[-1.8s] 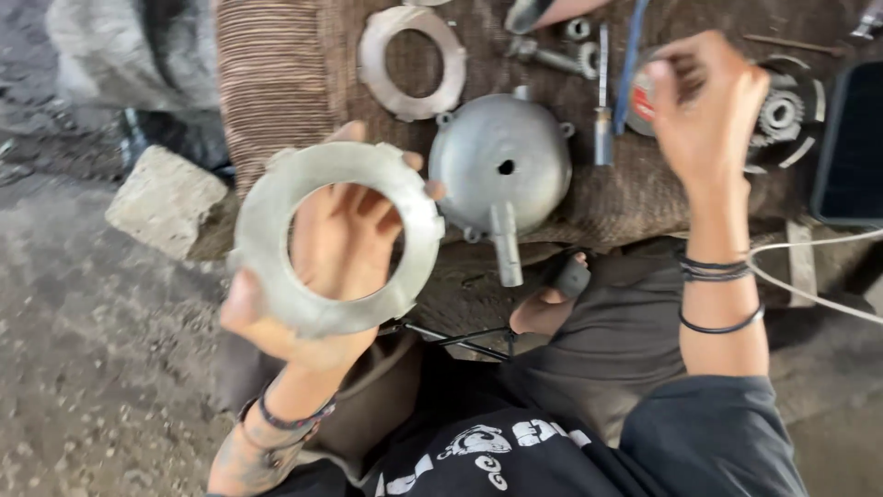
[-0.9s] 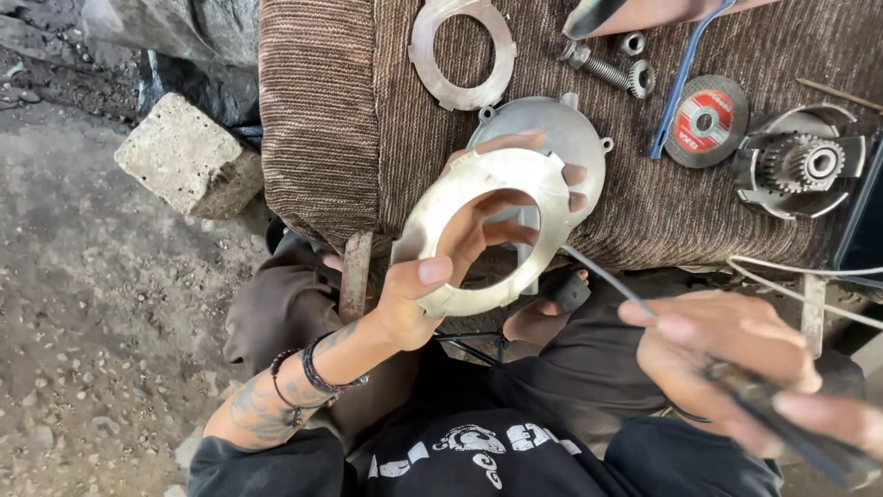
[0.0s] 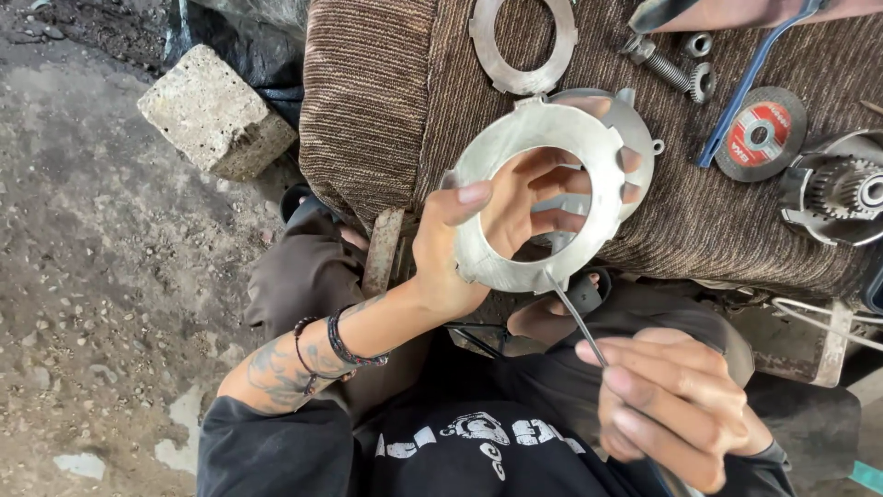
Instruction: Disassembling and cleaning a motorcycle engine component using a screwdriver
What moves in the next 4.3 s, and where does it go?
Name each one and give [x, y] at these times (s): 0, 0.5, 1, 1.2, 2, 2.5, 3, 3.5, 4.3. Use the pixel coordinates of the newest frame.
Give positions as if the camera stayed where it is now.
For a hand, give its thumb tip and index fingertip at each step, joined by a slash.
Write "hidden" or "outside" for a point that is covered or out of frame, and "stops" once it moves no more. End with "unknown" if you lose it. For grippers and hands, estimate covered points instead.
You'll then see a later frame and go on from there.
silver tabbed clutch plate ring: [538, 197] [531, 197] [514, 200] [527, 203] [535, 211] [539, 214] [538, 217] [558, 221] [563, 228]
screwdriver with blue and yellow handle: [632, 407] [590, 364] [592, 386] [595, 375] [590, 368] [593, 356] [618, 373] [643, 364] [613, 358]
left hand: [482, 186]/[574, 153] [485, 199]/[565, 145] [453, 207]/[559, 151] [464, 209]/[560, 160] [480, 229]/[552, 149] [475, 213]/[579, 186] [504, 259]/[611, 129] [570, 285]/[638, 138] [556, 275]/[628, 163]
right hand: [610, 423]/[626, 385] [592, 403]/[610, 397] [565, 410]/[604, 398] [579, 390]/[604, 382] [571, 384]/[585, 360] [571, 366]/[578, 336] [584, 339]/[592, 325] [597, 311]/[609, 299] [571, 302]/[586, 302]

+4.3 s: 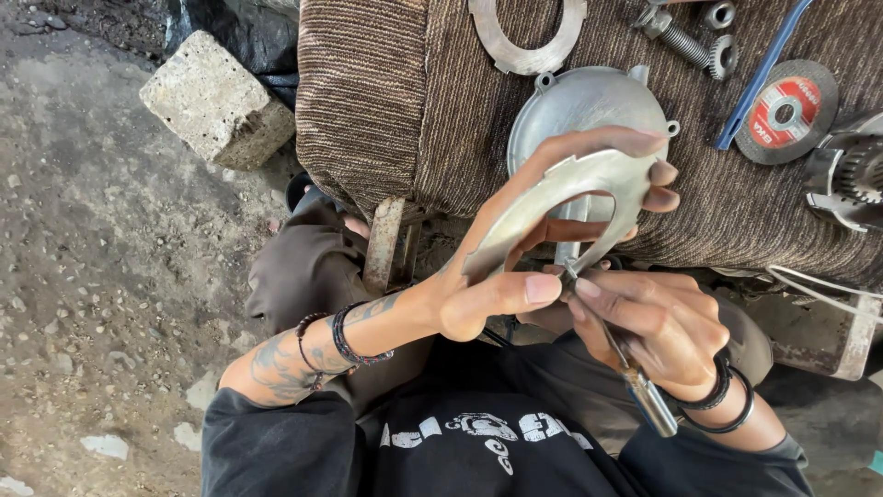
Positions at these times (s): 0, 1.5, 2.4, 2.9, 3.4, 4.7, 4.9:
silver tabbed clutch plate ring: [561, 221] [538, 192] [542, 206] [541, 161] [651, 91] [640, 102] [639, 104]
screwdriver with blue and yellow handle: [620, 353] [628, 379] [630, 383] [770, 253] [720, 263] [661, 231] [654, 234]
left hand: [552, 275]/[635, 148] [491, 239]/[540, 181] [510, 255]/[504, 248] [507, 165]/[580, 115] [662, 60]/[674, 37] [663, 156]/[654, 62] [660, 151]/[650, 61]
right hand: [575, 295]/[591, 296] [568, 331]/[581, 326] [569, 333]/[586, 326] [742, 162]/[735, 185] [673, 186]/[676, 187] [617, 177]/[625, 189] [617, 179]/[622, 193]

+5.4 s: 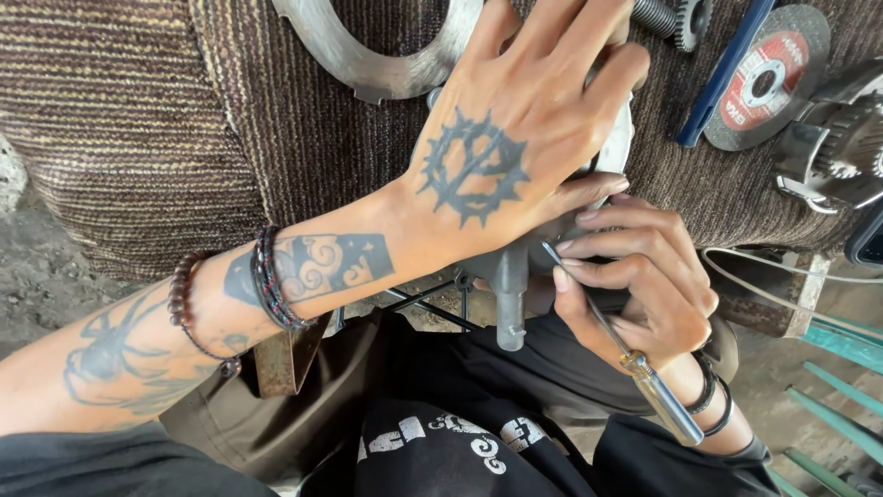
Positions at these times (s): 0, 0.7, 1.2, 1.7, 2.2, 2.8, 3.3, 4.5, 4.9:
silver tabbed clutch plate ring: [590, 121] [590, 124] [592, 124] [593, 125] [594, 124] [597, 124] [595, 123] [524, 221] [518, 312]
screwdriver with blue and yellow handle: [622, 345] [622, 349] [631, 349] [630, 353] [654, 341] [658, 343] [651, 347] [865, 77] [629, 288]
left hand: [612, 169]/[601, 80] [612, 180]/[602, 80] [624, 180]/[602, 80] [627, 175]/[600, 82] [612, 154]/[601, 84] [615, 161]/[603, 84] [623, 154]/[602, 85] [634, 193]/[536, 114] [537, 235]/[484, 258]
right hand: [563, 260]/[576, 276] [562, 262]/[577, 280] [563, 255]/[576, 277] [562, 258]/[580, 284] [576, 248]/[595, 272] [569, 244]/[592, 273] [564, 246]/[589, 275] [811, 161]/[749, 181] [649, 329]/[649, 313]

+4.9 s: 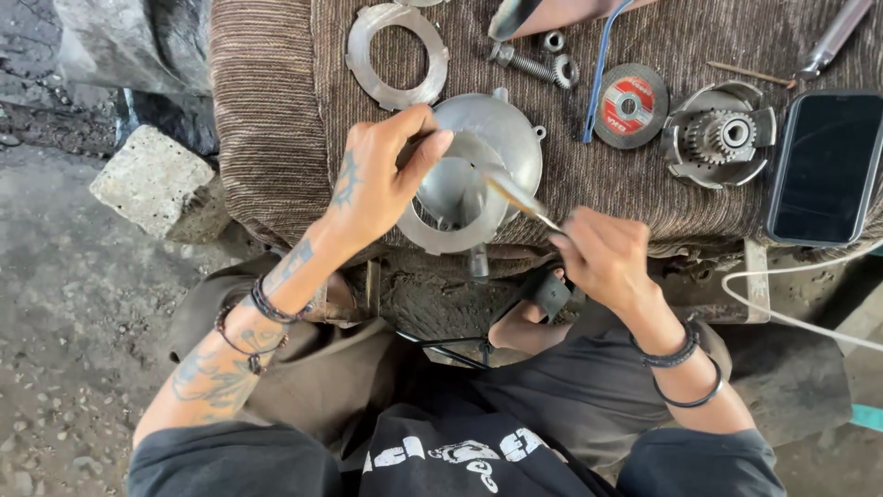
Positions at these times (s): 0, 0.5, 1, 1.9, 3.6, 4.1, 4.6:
silver tabbed clutch plate ring: [453, 193] [420, 202] [402, 226] [423, 208] [448, 262] [404, 263] [425, 255]
screwdriver with blue and yellow handle: [546, 221] [729, 379] [546, 234] [525, 236] [671, 258] [721, 335] [726, 337]
left hand: [450, 133]/[431, 159] [409, 145]/[393, 174] [385, 160]/[372, 197] [406, 145]/[395, 186] [432, 174]/[432, 215] [393, 168]/[384, 211] [419, 158]/[416, 205]
right hand: [558, 240]/[572, 250] [680, 304]/[668, 308] [543, 254]/[559, 257] [532, 251]/[545, 256] [621, 280]/[624, 271] [676, 290]/[673, 294] [649, 246]/[669, 269]

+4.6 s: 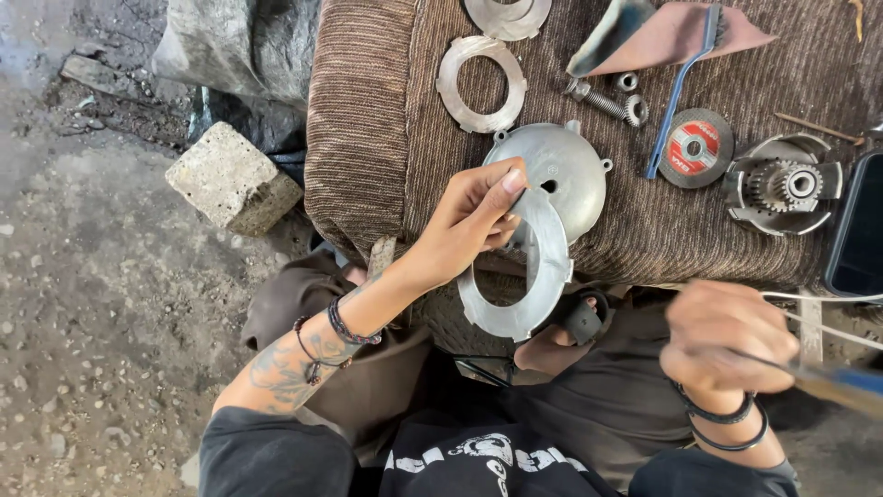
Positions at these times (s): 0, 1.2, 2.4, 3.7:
silver tabbed clutch plate ring: [513, 262] [536, 262] [533, 255] [541, 214]
screwdriver with blue and yellow handle: [800, 371] [615, 300] [641, 294] [712, 112]
left hand: [519, 172]/[509, 215] [554, 179]/[522, 214] [540, 168]/[522, 213] [519, 148]/[514, 174]
right hand: [722, 275]/[740, 299] [605, 310]/[610, 307] [624, 317]/[629, 307] [719, 131]/[720, 151]

